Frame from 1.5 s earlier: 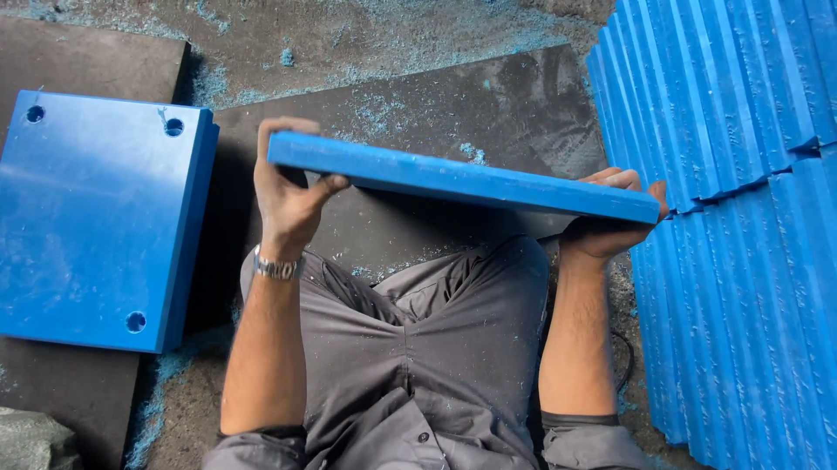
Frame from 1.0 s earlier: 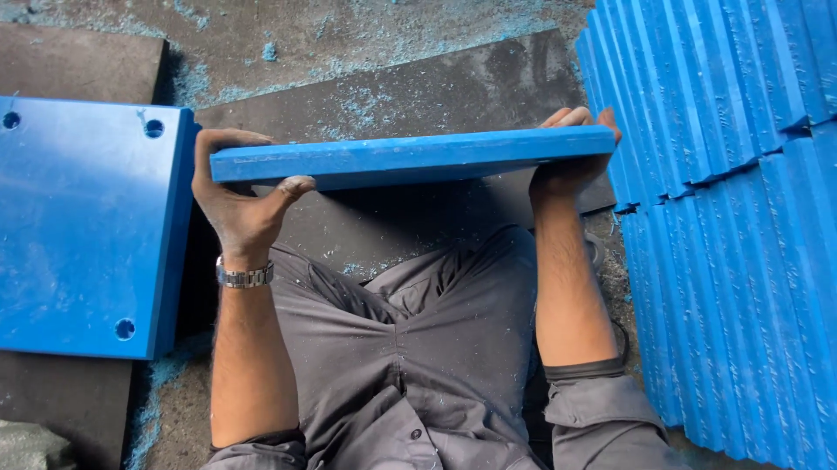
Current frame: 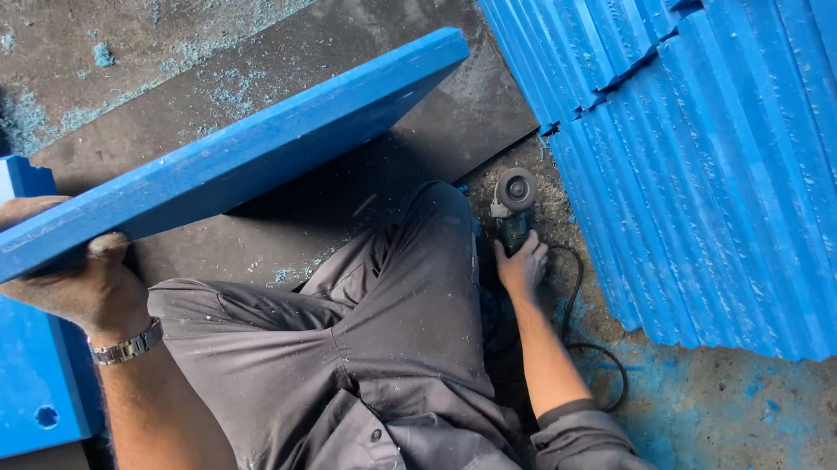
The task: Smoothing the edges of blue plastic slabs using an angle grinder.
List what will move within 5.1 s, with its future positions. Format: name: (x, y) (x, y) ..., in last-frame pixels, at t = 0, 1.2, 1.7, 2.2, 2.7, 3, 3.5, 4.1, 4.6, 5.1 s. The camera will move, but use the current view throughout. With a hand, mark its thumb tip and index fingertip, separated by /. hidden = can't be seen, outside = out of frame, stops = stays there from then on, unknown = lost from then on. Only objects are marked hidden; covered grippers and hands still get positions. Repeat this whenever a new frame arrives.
blue plastic slab: (235, 163) (239, 193) (265, 213) (266, 215) (255, 222) (263, 217) (247, 218) (233, 229) (271, 207) (262, 216)
green and silver angle grinder: (514, 219) (570, 237) (551, 209) (536, 207) (501, 221) (430, 261) (433, 256) (322, 313) (153, 405) (315, 378)
left hand: (134, 240)/(81, 225) (152, 282)/(62, 262) (184, 294)/(97, 274) (190, 297)/(100, 278) (182, 302)/(84, 286) (200, 289)/(104, 278) (183, 284)/(84, 281) (181, 281)/(102, 273) (168, 274)/(106, 270) (193, 280)/(127, 272)
right hand: (495, 247)/(535, 236) (597, 269)/(551, 219) (540, 242)/(537, 192) (523, 237)/(522, 187) (490, 262)/(489, 211) (426, 297)/(432, 229) (428, 286)/(434, 230) (328, 359)/(334, 277) (201, 448)/(218, 329) (353, 434)/(347, 333)

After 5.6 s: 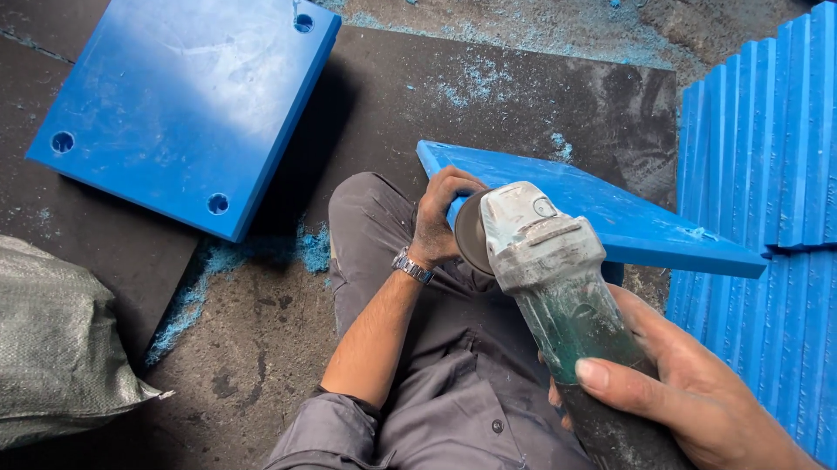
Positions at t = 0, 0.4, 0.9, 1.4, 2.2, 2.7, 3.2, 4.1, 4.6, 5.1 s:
blue plastic slab: (588, 209) (586, 196) (578, 199) (567, 184) (586, 199) (578, 198) (572, 197) (587, 197) (580, 212) (561, 213)
green and silver angle grinder: (562, 307) (602, 303) (570, 298) (662, 334) (744, 307) (722, 312) (712, 303) (753, 325) (820, 426) (716, 420)
left hand: (502, 234)/(480, 193) (500, 228)/(482, 196) (504, 238)/(485, 200) (502, 230)/(487, 197) (478, 209)/(449, 190) (472, 208)/(448, 179) (475, 206)/(451, 175) (479, 208)/(459, 149) (492, 224)/(481, 178) (472, 220)/(460, 175)
right hand: (587, 366)/(578, 308) (634, 360)/(607, 314) (601, 349)/(586, 291) (685, 401)/(661, 337) (754, 382)/(676, 324) (726, 372)/(696, 292) (716, 368)/(686, 292) (754, 389)/(713, 311) outside/(780, 417) outside/(711, 400)

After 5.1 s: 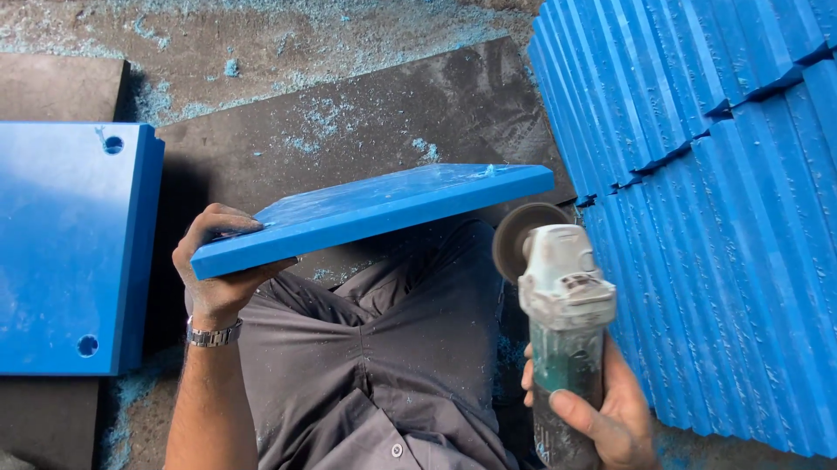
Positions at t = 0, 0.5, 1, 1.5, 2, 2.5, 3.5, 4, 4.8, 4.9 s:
blue plastic slab: (377, 211) (386, 225) (384, 214) (291, 113) (364, 162) (374, 170) (378, 197) (371, 200) stops
green and silver angle grinder: (566, 339) (516, 332) (665, 295) (650, 306) (623, 296) (612, 264) (614, 225) (566, 231) (570, 234) (599, 225)
left hand: (294, 257)/(255, 224) (304, 277)/(271, 248) (299, 267)/(263, 242) (459, 38)/(426, 16) (515, 149)/(527, 123) (265, 190)/(197, 140) (278, 235)/(231, 210) stops
right hand: (571, 392)/(568, 320) (522, 402)/(510, 324) (671, 322)/(649, 285) (653, 336)/(636, 297) (618, 327)/(612, 283) (596, 287)/(601, 250) (593, 249)/(603, 212) (547, 267)/(570, 210) (545, 269)/(556, 229) (574, 251)/(584, 217)

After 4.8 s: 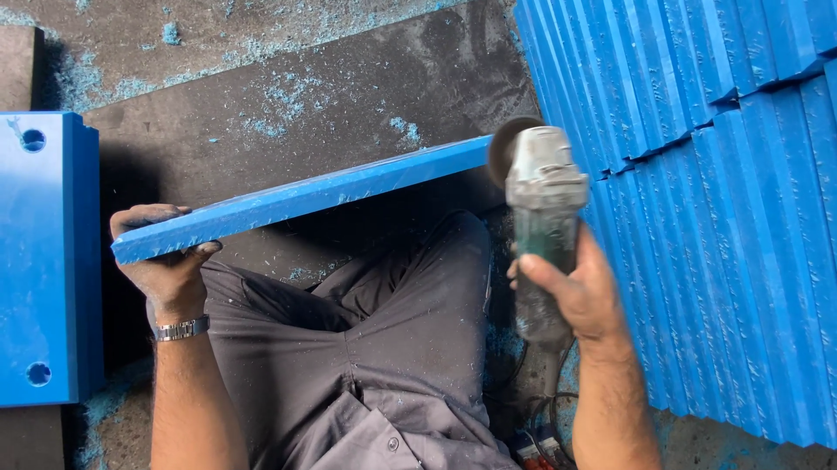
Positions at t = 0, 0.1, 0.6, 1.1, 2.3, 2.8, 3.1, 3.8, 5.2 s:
blue plastic slab: (324, 193) (328, 191) (328, 194) (321, 190) (326, 192) (318, 199) (313, 198) (299, 203) (321, 205)
green and silver angle grinder: (544, 228) (574, 218) (404, 262) (389, 265) (283, 294) (291, 289) (288, 289) (345, 279) (297, 342)
left hand: (225, 244)/(163, 221) (227, 246)/(166, 222) (233, 242)/(166, 219) (231, 238)/(166, 221) (229, 240)/(170, 223) (224, 244)/(168, 227) (222, 239)/(170, 227) (231, 237)/(179, 222) (239, 246)/(188, 233)
right hand: (519, 268)/(530, 221) (549, 249)/(559, 208) (386, 319)/(407, 243) (377, 311)/(399, 238) (274, 349)/(293, 259) (282, 345)/(297, 259) (280, 353)/(295, 263) (324, 334)/(347, 263) (293, 395)/(303, 329)

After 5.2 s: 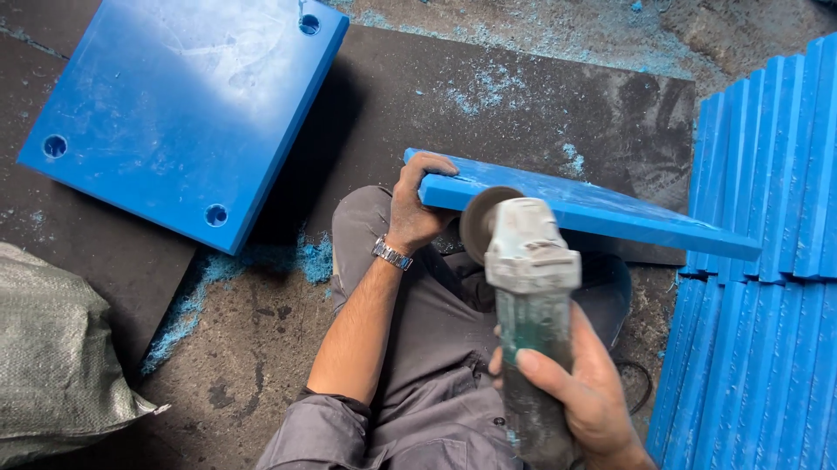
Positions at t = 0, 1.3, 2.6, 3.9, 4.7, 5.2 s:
blue plastic slab: (575, 208) (544, 224) (632, 112) (651, 229) (649, 236) (648, 236)
green and silver angle grinder: (532, 311) (646, 352) (769, 382) outside outside outside
left hand: (470, 200)/(449, 168) (446, 206)/(427, 174) (800, 114)/(822, 101) (568, 236)/(548, 193) (562, 253)/(547, 205) (562, 252)/(547, 202)
right hand: (528, 354)/(523, 301) (641, 383)/(637, 339) (777, 399)/(751, 370) (817, 413)/(823, 379) (819, 403)/(827, 368) (825, 405)/(833, 372)

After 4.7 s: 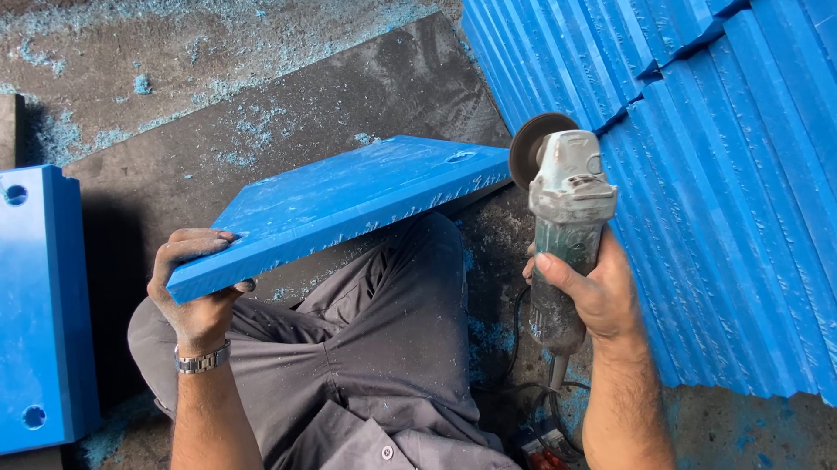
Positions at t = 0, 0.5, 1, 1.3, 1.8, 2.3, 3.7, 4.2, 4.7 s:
blue plastic slab: (351, 201) (349, 202) (354, 200) (356, 200) (355, 200) (345, 200) (321, 208) stops
green and silver angle grinder: (568, 238) (572, 240) (539, 251) (548, 247) (530, 262) (497, 272) (389, 312) (371, 322) (392, 328)
left hand: (263, 283)/(219, 250) (265, 280)/(220, 246) (272, 277)/(223, 240) (274, 273)/(227, 237) (281, 267)/(230, 236) (278, 262)/(229, 235) (251, 259)/(220, 243) (249, 259)/(223, 245) (254, 262)/(231, 246)
right hand: (537, 262)/(550, 214) (541, 261)/(556, 214) (504, 279)/(531, 221) (515, 269)/(530, 226) (492, 288)/(508, 245) (463, 301)/(479, 254) (361, 354)/(389, 282) (341, 373)/(366, 289) (366, 377)/(388, 304)

